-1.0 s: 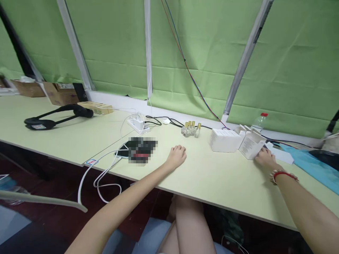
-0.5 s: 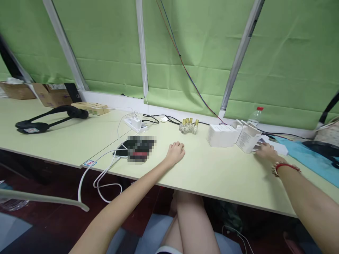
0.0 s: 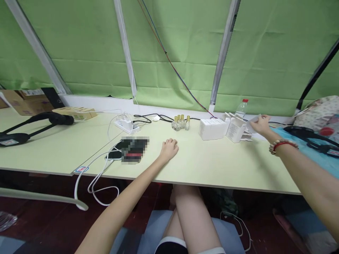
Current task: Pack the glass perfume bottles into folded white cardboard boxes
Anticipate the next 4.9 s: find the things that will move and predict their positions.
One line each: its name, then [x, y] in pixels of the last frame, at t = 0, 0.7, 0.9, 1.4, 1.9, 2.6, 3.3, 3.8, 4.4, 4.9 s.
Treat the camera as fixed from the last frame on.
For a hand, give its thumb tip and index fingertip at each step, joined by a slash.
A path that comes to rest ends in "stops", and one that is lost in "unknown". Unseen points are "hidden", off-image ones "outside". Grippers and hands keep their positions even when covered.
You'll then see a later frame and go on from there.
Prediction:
white folded cardboard box: [254, 124] [250, 143] [248, 145] [185, 149] [184, 144] [185, 148] [183, 153] stops
left hand: [176, 146]/[177, 144] [176, 146]/[178, 143] [177, 145]/[178, 143] [177, 140]/[178, 147] [172, 136]/[173, 138] [178, 139]/[176, 138] stops
right hand: [250, 121]/[254, 120] [242, 132]/[253, 129] [240, 142]/[242, 132] [190, 155]/[180, 143] [187, 145]/[191, 135] [189, 147]/[187, 141] stops

